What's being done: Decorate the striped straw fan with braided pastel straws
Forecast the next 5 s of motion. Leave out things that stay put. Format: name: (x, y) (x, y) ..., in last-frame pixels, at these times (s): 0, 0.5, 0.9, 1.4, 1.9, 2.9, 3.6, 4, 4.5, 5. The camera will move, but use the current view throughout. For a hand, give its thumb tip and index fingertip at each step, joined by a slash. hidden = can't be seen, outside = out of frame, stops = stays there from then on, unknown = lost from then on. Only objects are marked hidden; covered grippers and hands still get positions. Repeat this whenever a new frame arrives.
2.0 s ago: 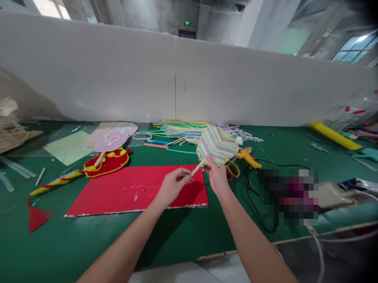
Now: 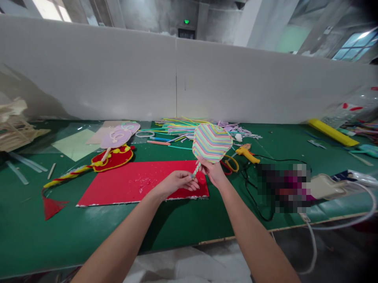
left hand: (195, 177)/(197, 183) (195, 179)/(197, 183) (195, 176)/(197, 182) (195, 174)/(197, 180) (195, 175)/(197, 181) (196, 182)/(202, 186) (199, 184)/(195, 192) (199, 185)/(196, 193) (200, 188)/(196, 194) (200, 188)/(197, 194)
right hand: (200, 159)/(201, 164) (200, 159)/(202, 165) (203, 157)/(203, 163) (203, 156)/(202, 160) (202, 157)/(201, 160) (199, 162)/(200, 166) (201, 162)/(200, 168) (201, 163)/(200, 168) (200, 164)/(199, 170) (197, 167)/(198, 170)

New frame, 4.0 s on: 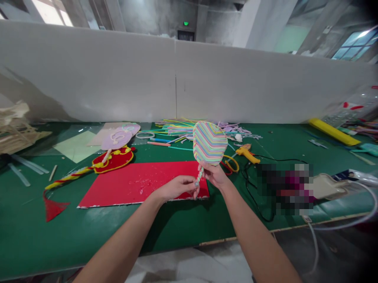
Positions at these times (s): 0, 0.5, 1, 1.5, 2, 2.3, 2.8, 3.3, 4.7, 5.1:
pastel striped fan with braided handle: (210, 145) (208, 145) (204, 146) (204, 147) (202, 148) (199, 149) (213, 145) (216, 145) (213, 144) (217, 144)
left hand: (199, 185)/(196, 193) (200, 189)/(197, 195) (200, 188)/(198, 194) (199, 187)/(195, 193) (200, 187)/(196, 192) (198, 186)/(197, 188) (196, 182)/(196, 184) (196, 178)/(197, 183) (198, 179)/(199, 188) (198, 180)/(199, 182)
right hand: (201, 163)/(200, 168) (200, 165)/(199, 170) (197, 168)/(198, 171) (195, 167)/(198, 172) (194, 167)/(198, 172) (193, 169)/(196, 175) (199, 160)/(201, 167) (202, 157)/(202, 163) (200, 160)/(201, 166) (202, 158)/(202, 164)

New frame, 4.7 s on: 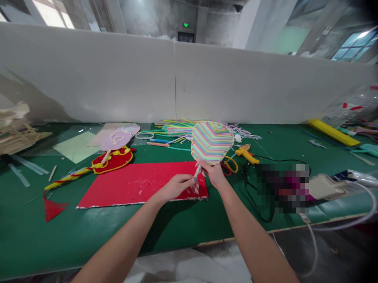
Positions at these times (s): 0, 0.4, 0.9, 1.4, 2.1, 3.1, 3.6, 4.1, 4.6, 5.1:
pastel striped fan with braided handle: (211, 145) (216, 145) (219, 147) (219, 146) (214, 147) (217, 150) (228, 147) (228, 149) (227, 147) (223, 149)
left hand: (197, 180)/(197, 188) (197, 180)/(198, 182) (192, 175)/(192, 174) (190, 174)/(191, 174) (191, 174)/(192, 175) (190, 170)/(191, 168) (189, 166)/(190, 171) (190, 169)/(189, 172) (191, 167)/(190, 173) (185, 166)/(186, 170)
right hand: (199, 161)/(200, 167) (201, 159)/(200, 164) (202, 156)/(200, 162) (202, 157)/(201, 162) (203, 156)/(201, 161) (204, 155)/(202, 158) (204, 156)/(201, 158) (203, 157)/(200, 163) (200, 159)/(198, 165) (194, 164)/(193, 169)

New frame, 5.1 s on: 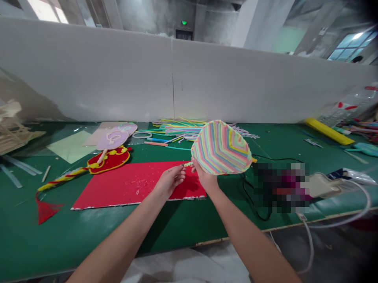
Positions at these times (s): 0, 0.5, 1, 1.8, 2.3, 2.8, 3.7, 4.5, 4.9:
pastel striped fan with braided handle: (220, 149) (220, 145) (221, 145) (216, 147) (214, 152) (229, 150) (219, 153) (218, 152) (217, 149)
left hand: (183, 166)/(184, 169) (188, 173)/(184, 176) (186, 169)/(186, 168) (186, 167)/(188, 167) (187, 167)/(188, 168) (190, 167)/(191, 167) (185, 167)/(188, 165) (188, 169)/(189, 168) (185, 169)/(188, 169)
right hand: (192, 164)/(191, 168) (196, 159)/(195, 167) (199, 156)/(198, 164) (203, 153)/(201, 158) (203, 155)/(199, 158) (203, 156)/(199, 161) (203, 155)/(202, 158) (199, 157)/(197, 163) (197, 157)/(195, 165)

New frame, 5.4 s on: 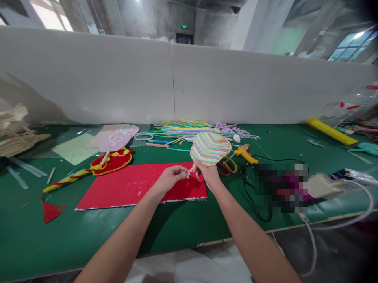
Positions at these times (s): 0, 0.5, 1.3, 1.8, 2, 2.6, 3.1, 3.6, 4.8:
pastel striped fan with braided handle: (210, 149) (212, 154) (227, 152) (219, 147) (217, 147) (211, 151) (214, 154) (213, 151) (219, 148)
left hand: (188, 173)/(188, 175) (188, 169)/(191, 167) (188, 168)/(191, 168) (188, 170)/(186, 171) (186, 169)/(187, 170) (189, 170)/(190, 168) stops
right hand: (195, 161)/(195, 169) (201, 156)/(200, 160) (196, 163)/(197, 157) (194, 162)/(196, 162) (195, 161)/(194, 167) (197, 158)/(197, 164) (201, 156)/(198, 160) (198, 158)/(196, 161) (195, 161)/(195, 167)

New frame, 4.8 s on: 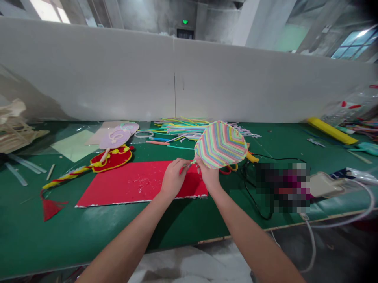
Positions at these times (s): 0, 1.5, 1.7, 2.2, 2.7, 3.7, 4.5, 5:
pastel striped fan with braided handle: (220, 145) (210, 145) (210, 147) (211, 145) (210, 145) (215, 145) (211, 146) (205, 149)
left hand: (188, 166)/(192, 165) (189, 167)/(190, 171) (188, 166)/(190, 170) (188, 168)/(191, 171) (186, 173)/(190, 175) (192, 169)/(190, 172) (190, 168)/(190, 167) (191, 170)/(191, 169)
right hand: (197, 159)/(196, 165) (197, 158)/(193, 162) (197, 158)/(196, 162) (195, 163)/(195, 160) (194, 167)/(194, 160) (194, 164)/(194, 155) (196, 159)/(197, 160) (196, 161)/(197, 162)

